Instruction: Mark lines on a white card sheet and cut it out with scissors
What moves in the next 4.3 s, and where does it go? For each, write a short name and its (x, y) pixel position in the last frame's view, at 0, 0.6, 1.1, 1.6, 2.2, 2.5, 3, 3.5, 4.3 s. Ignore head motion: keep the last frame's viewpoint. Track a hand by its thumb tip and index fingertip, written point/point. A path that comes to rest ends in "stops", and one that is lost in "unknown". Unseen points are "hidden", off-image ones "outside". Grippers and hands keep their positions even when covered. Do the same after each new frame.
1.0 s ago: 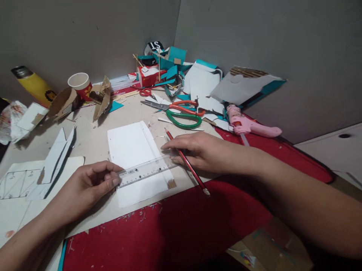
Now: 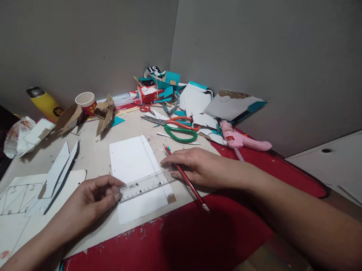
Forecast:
clear plastic ruler: (156, 181) (155, 181) (155, 182) (155, 182) (156, 181) (156, 182) (155, 182) (155, 185) (146, 190)
red pencil: (186, 178) (186, 179) (186, 179) (186, 178) (187, 179) (187, 179) (186, 179) (210, 249) (165, 217)
left hand: (123, 192)/(124, 190) (123, 192)/(125, 191) (122, 192)/(125, 192) (123, 196)/(126, 192) (123, 193)/(125, 191) (124, 193)/(125, 191) (123, 195)/(126, 192) (122, 198)/(126, 196) (120, 200)/(126, 198)
right hand: (173, 173)/(161, 169) (172, 173)/(162, 171) (172, 173)/(161, 169) (172, 173)/(162, 170) (174, 173)/(163, 169) (174, 173)/(163, 169) (173, 171)/(162, 165) (149, 212)/(127, 219) (130, 212)/(126, 218)

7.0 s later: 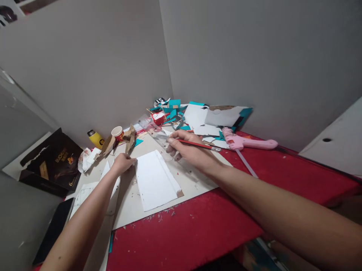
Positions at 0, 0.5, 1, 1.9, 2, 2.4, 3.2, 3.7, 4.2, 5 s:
clear plastic ruler: (173, 153) (173, 147) (172, 159) (191, 148) (189, 147) (165, 171) (155, 176) (158, 178) (155, 179) (152, 179)
red pencil: (194, 144) (194, 138) (186, 143) (221, 134) (218, 138) (194, 174) (185, 171) (195, 172) (192, 173) (191, 157)
white card sheet: (157, 178) hidden hidden (158, 185) (160, 185) (163, 191) (159, 191) stops
right hand: (168, 138)/(169, 142) (172, 137)/(172, 140) (167, 147)/(165, 150) (187, 142)/(194, 146) (183, 142)/(187, 147) (170, 174)/(163, 163) (174, 172)/(162, 159) (181, 171)/(173, 162) (179, 173)/(170, 165) (171, 153)/(167, 149)

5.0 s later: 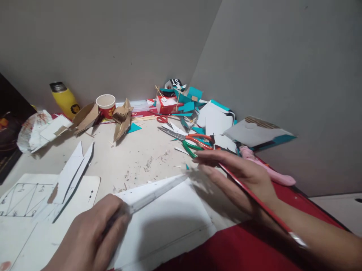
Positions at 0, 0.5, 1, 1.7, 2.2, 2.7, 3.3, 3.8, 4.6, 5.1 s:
clear plastic ruler: (153, 196) (147, 189) (152, 200) (155, 194) (158, 198) (160, 201) (162, 201) (163, 200) (164, 204) (167, 201)
red pencil: (249, 193) (188, 186) (187, 216) (207, 194) (213, 195) (210, 212) (230, 225) (230, 220) (226, 220) (231, 219)
left hand: (123, 216)/(120, 223) (119, 234)/(136, 212) (154, 266)/(159, 231) (147, 255)/(147, 210) unknown
right hand: (199, 168)/(193, 158) (147, 188)/(139, 178) (169, 198)/(157, 188) (180, 184)/(169, 172) (181, 188)/(168, 181) (182, 205)/(169, 185) (201, 204)/(192, 183) (199, 200)/(192, 181) (202, 207)/(193, 188) (205, 208)/(197, 187)

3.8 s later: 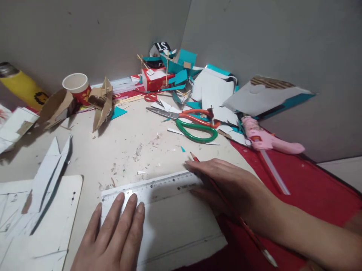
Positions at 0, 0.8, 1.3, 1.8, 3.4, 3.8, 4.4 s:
clear plastic ruler: (155, 191) (155, 196) (159, 194) (158, 194) (155, 200) (152, 199) (155, 201)
red pencil: (231, 207) (227, 208) (232, 205) (232, 204) hidden (203, 212) (155, 182)
right hand: (195, 187)/(185, 168) (199, 194)/(187, 175) (202, 195)/(192, 173) (203, 191)/(190, 170) unknown

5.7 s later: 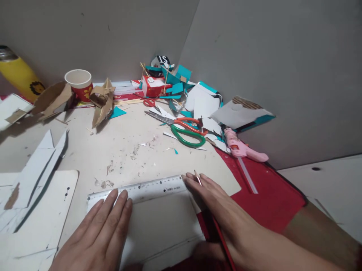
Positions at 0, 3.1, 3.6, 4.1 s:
red pencil: (215, 222) hidden hidden (196, 191)

